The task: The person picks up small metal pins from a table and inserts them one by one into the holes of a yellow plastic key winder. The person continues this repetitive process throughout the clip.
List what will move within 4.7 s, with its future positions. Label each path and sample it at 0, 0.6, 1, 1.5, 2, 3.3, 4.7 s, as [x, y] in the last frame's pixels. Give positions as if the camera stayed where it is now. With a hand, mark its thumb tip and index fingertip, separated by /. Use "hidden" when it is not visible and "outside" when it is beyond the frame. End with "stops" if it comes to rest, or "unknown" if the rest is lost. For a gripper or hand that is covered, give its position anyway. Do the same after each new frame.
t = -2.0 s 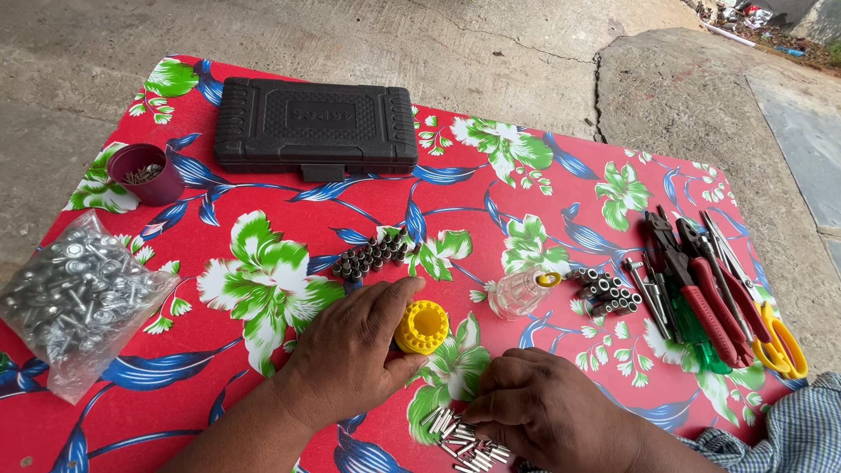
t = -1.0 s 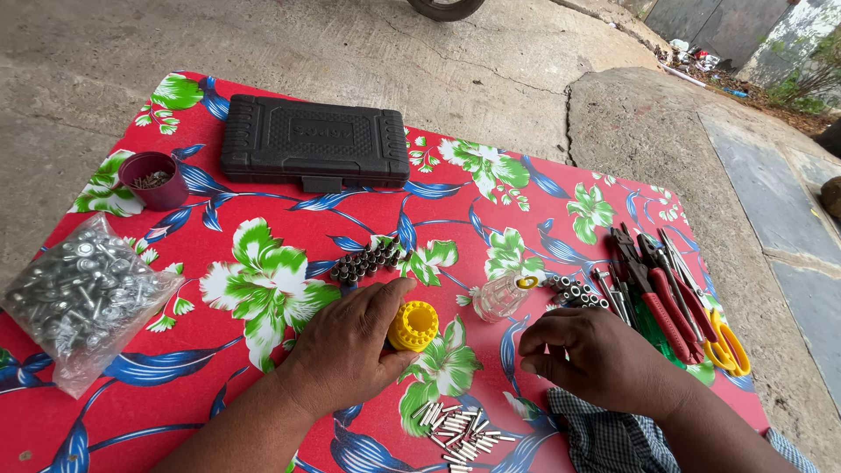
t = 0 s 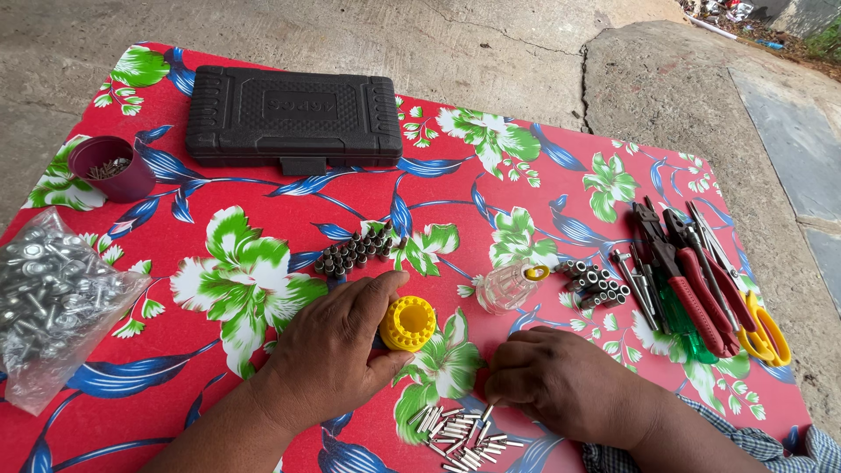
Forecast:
small silver metal pin: [488, 411] [480, 364] stops
small silver metal pin: hidden hidden hidden [516, 397] [496, 374] [496, 374] hidden
right hand: [517, 408]/[491, 398] [499, 372]/[494, 359] [510, 430]/[504, 420] [528, 428]/[529, 419] [504, 449]/[488, 434] outside [469, 437]/[446, 404]

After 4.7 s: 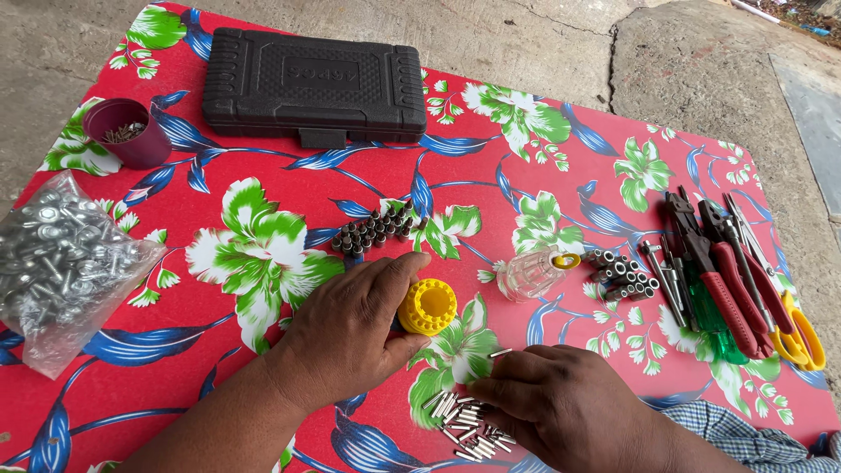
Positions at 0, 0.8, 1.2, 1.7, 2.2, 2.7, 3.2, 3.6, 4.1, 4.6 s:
left hand: [427, 342]/[419, 252] [422, 342]/[414, 252] [402, 335]/[409, 264] [380, 320]/[396, 256] [373, 316]/[395, 259] stops
right hand: [488, 426]/[466, 392] [485, 428]/[461, 392] [483, 425]/[446, 397] [507, 387]/[485, 352] [493, 434]/[452, 408] [494, 417]/[460, 385] [489, 436]/[449, 404] [476, 433]/[436, 406] [499, 403]/[454, 371] [503, 446]/[468, 440]

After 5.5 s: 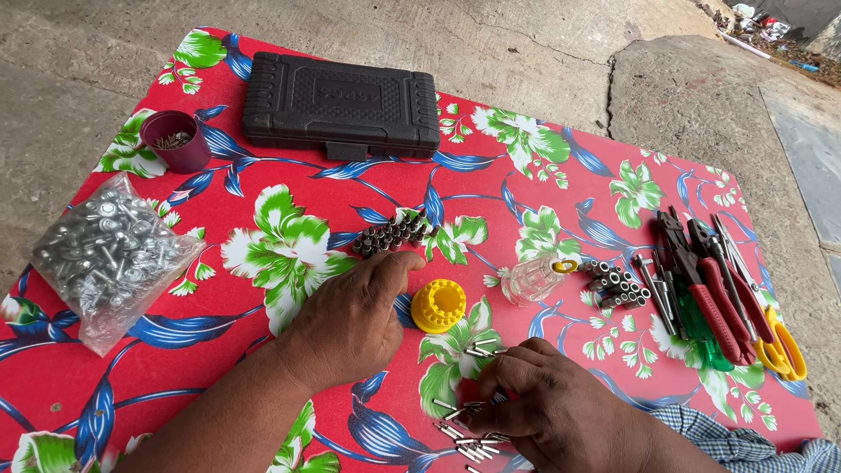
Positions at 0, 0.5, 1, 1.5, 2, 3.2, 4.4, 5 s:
right hand: [496, 442]/[460, 426] [468, 444]/[457, 427] [469, 442]/[466, 419] [487, 385]/[492, 369] [494, 390]/[489, 375] [489, 462]/[488, 435] outside/[470, 462] outside/[475, 463]

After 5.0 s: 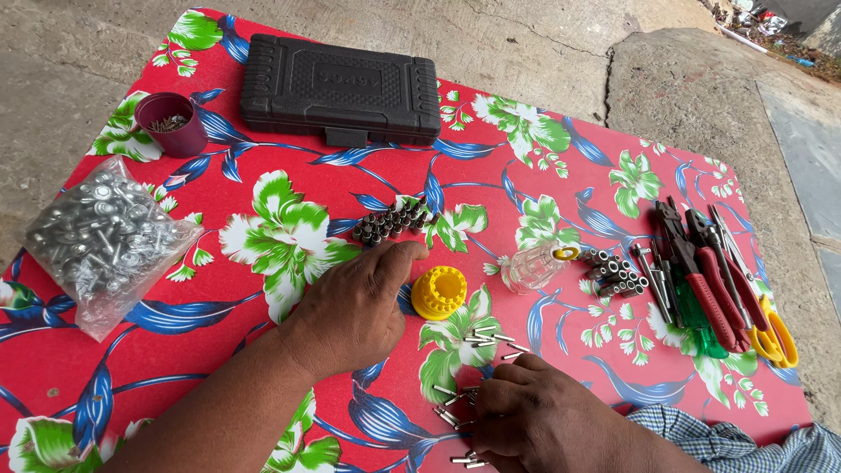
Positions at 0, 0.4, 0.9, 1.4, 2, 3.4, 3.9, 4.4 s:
right hand: [484, 460]/[475, 447] [471, 467]/[457, 453] [466, 471]/[435, 460] [456, 410]/[434, 371] [495, 389]/[451, 359] [544, 372]/[528, 340] [544, 416]/[517, 399] [543, 411]/[512, 397]

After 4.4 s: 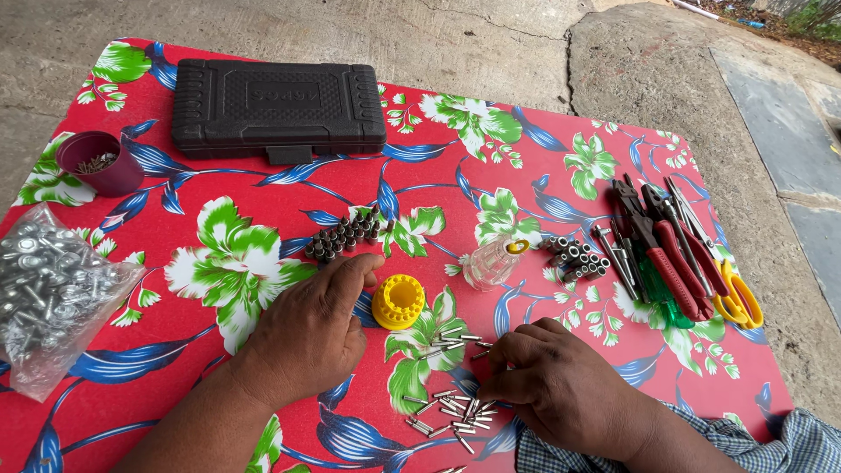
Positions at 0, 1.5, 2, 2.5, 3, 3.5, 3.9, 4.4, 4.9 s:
small silver metal pin: hidden hidden hidden hidden hidden hidden [510, 385] [484, 368] [484, 368]
right hand: [510, 409]/[478, 400] [529, 421]/[488, 407] [507, 427]/[497, 414] [509, 371]/[500, 351] [508, 455]/[474, 438] [499, 447]/[476, 430] [538, 415]/[510, 394] [512, 444]/[473, 411] [497, 449]/[450, 407]

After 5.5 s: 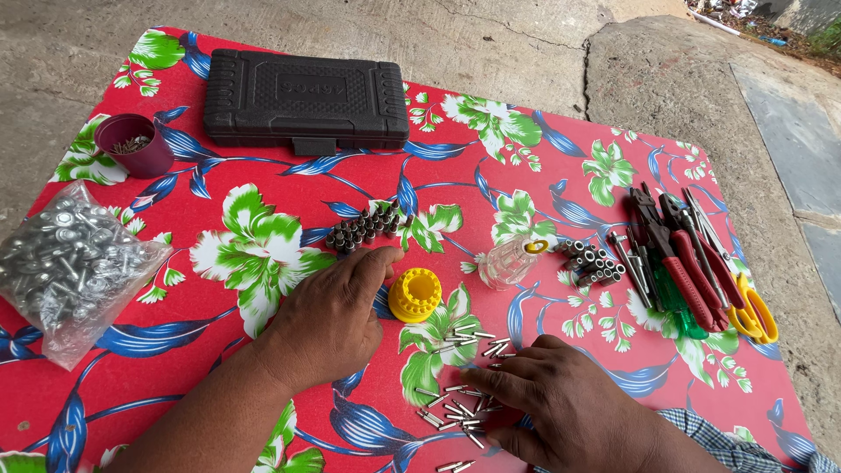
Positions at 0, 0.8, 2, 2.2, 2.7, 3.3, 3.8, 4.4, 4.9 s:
right hand: [494, 448]/[452, 370] [498, 450]/[461, 402] [504, 440]/[467, 400] [506, 446]/[478, 420] [507, 439]/[468, 397] [508, 434]/[467, 394] [489, 438]/[454, 386] [514, 431]/[473, 402] [478, 435]/[445, 391]

